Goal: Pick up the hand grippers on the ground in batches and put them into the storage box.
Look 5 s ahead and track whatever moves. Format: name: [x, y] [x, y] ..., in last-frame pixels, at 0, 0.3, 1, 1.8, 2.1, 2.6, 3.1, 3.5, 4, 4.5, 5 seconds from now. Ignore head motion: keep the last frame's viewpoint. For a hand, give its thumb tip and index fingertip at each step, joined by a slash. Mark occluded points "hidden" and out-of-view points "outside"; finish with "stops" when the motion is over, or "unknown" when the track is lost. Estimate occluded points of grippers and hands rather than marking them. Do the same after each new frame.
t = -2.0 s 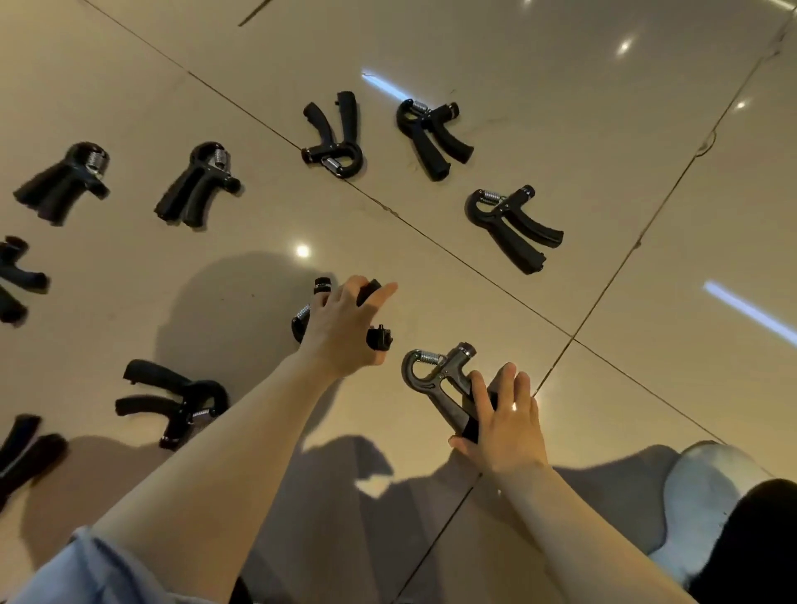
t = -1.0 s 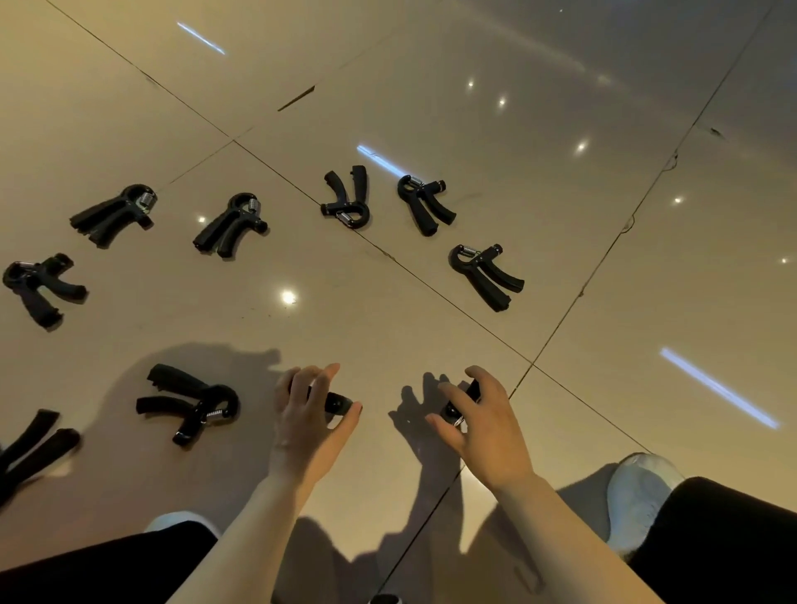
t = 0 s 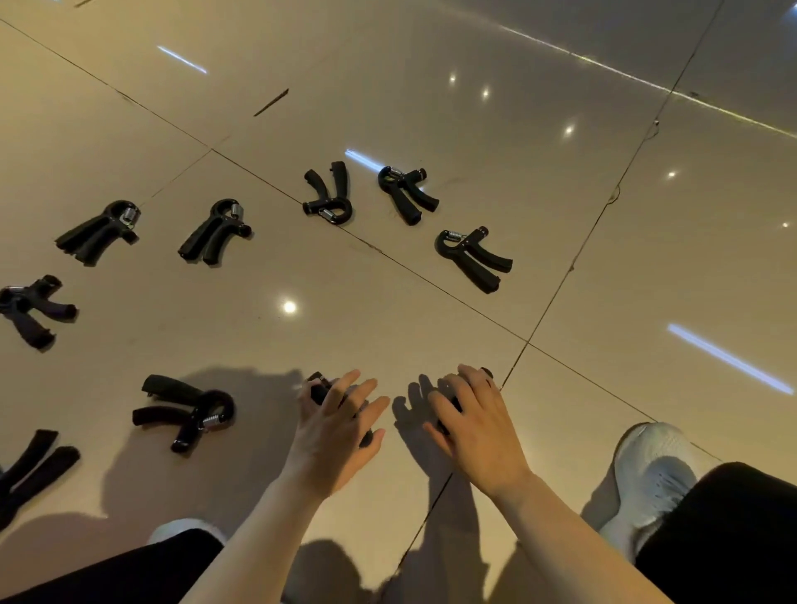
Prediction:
black and gray hand gripper: [339, 408] [351, 384] hidden hidden hidden hidden hidden hidden hidden hidden hidden
black and gray hand gripper: [461, 402] [469, 387] hidden hidden hidden hidden hidden hidden hidden hidden hidden
left hand: [377, 435]/[379, 400] [389, 398]/[385, 368] unknown
right hand: [428, 421]/[436, 402] [438, 403]/[447, 367] unknown

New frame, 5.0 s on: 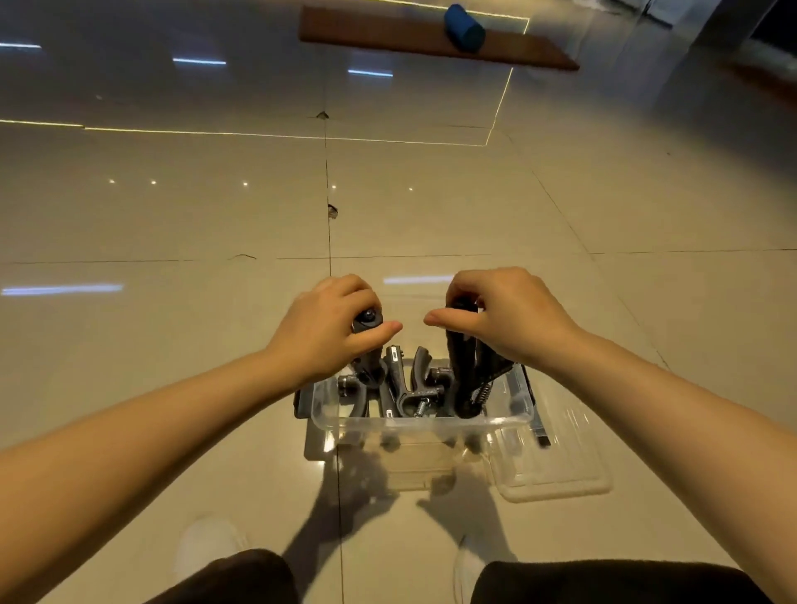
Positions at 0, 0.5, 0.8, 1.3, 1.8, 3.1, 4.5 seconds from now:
black and gray hand gripper: [367, 349] [359, 382] [356, 391] [356, 388] [355, 378] [370, 381] [370, 381]
black and gray hand gripper: [473, 361] [420, 352] [409, 376] [410, 380] [406, 371] stops
left hand: [401, 320]/[377, 318] [383, 381]/[373, 365] [382, 393]/[372, 371] [383, 390]/[371, 369] [384, 379]/[367, 335] [355, 376]/[355, 349] [352, 349]/[345, 307]
right hand: [420, 312]/[447, 305] [391, 315]/[409, 318] [380, 334]/[398, 338] [422, 397]/[404, 352] [368, 405]/[354, 362] [428, 411]/[411, 357] [474, 389]/[456, 370]

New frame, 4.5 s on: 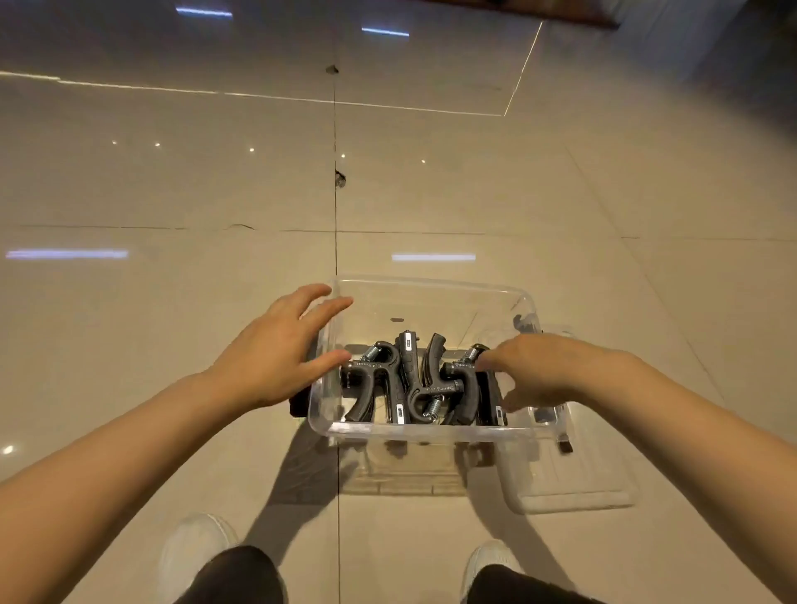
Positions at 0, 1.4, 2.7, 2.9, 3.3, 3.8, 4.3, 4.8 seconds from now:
right hand: [501, 396]/[479, 370] outside unknown

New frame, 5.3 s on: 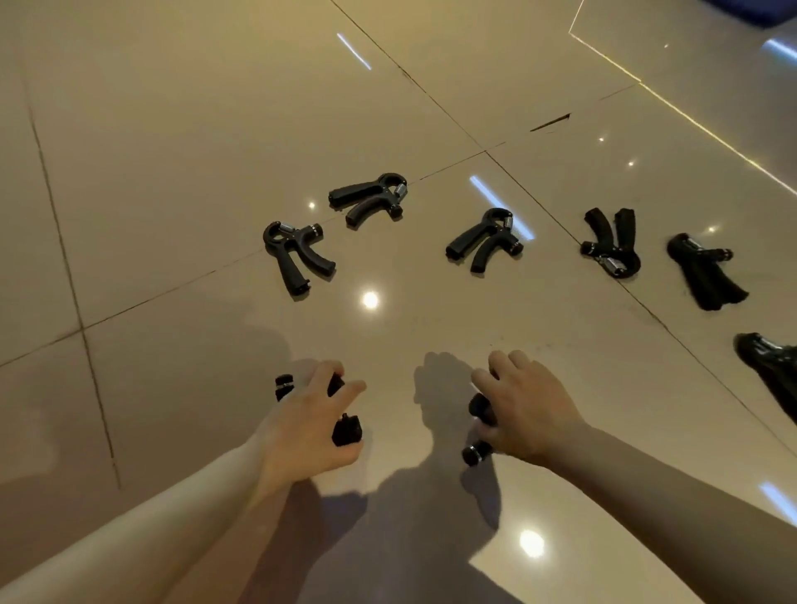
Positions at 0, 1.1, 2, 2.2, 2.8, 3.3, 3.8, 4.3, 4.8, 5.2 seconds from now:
black and gray hand gripper: [318, 408] [377, 445] outside hidden hidden hidden hidden hidden hidden hidden
black and gray hand gripper: [488, 421] [522, 444] outside hidden hidden hidden hidden hidden hidden hidden
left hand: [363, 438]/[364, 387] [429, 479]/[417, 449] unknown
right hand: [478, 426]/[481, 390] [500, 437]/[515, 414] outside unknown

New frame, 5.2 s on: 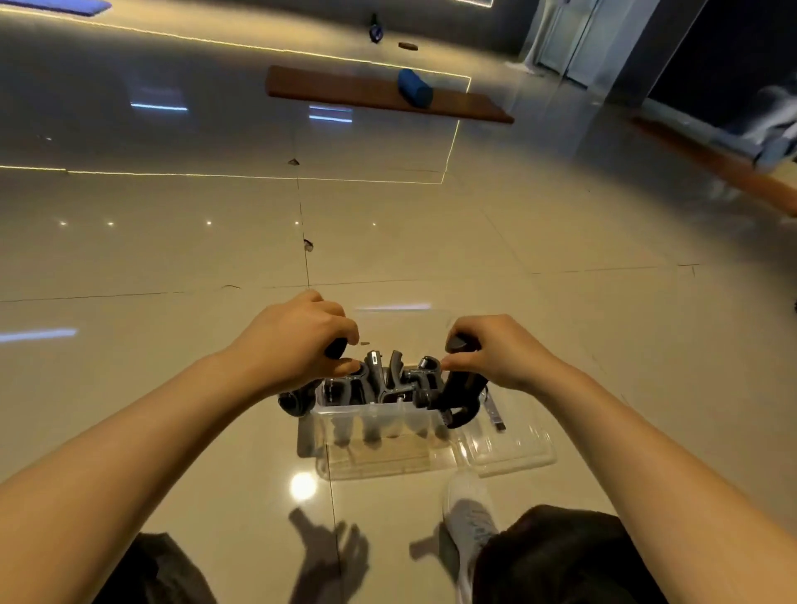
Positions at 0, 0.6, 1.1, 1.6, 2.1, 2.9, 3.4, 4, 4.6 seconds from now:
black and gray hand gripper: [311, 377] [378, 341] [371, 350] [356, 395] [357, 392] [372, 363] [386, 361] [384, 380] [388, 377]
black and gray hand gripper: [458, 384] [466, 344] [434, 339] [421, 367] [421, 373] [406, 358] stops
left hand: [365, 364]/[364, 333] [409, 350]/[406, 337] [394, 359]/[393, 355] [377, 395]/[374, 389] [378, 393]/[372, 390] [383, 348]/[380, 341] [355, 367]/[347, 338] [351, 370]/[348, 346] [349, 371]/[346, 348]
right hand: [438, 362]/[447, 350] [449, 337]/[449, 327] [451, 356]/[442, 347] [427, 408]/[412, 381] [430, 404]/[411, 396] [384, 379]/[370, 358] [379, 365]/[383, 360] [370, 376]/[389, 357] [372, 379]/[395, 357]

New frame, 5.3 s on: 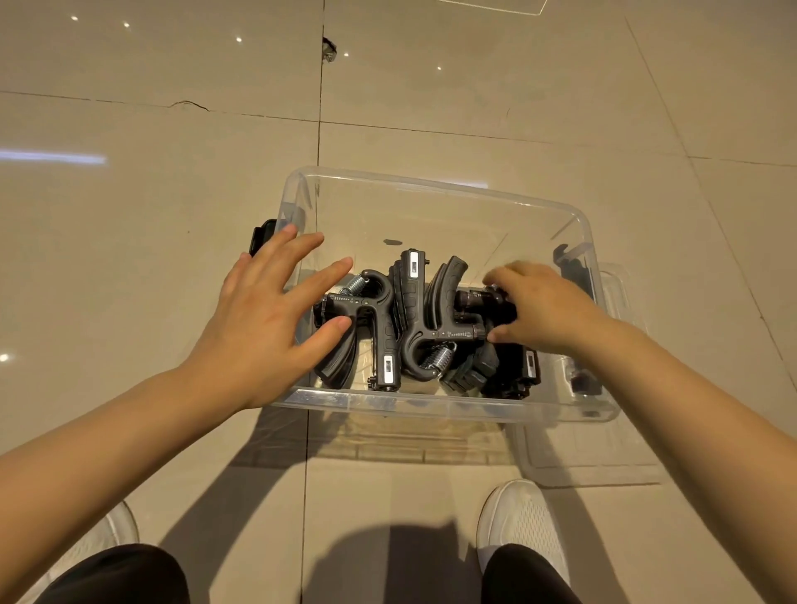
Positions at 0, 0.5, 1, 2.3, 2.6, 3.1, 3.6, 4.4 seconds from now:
right hand: [480, 331]/[483, 277] [483, 388]/[470, 288] [512, 369]/[495, 287] unknown

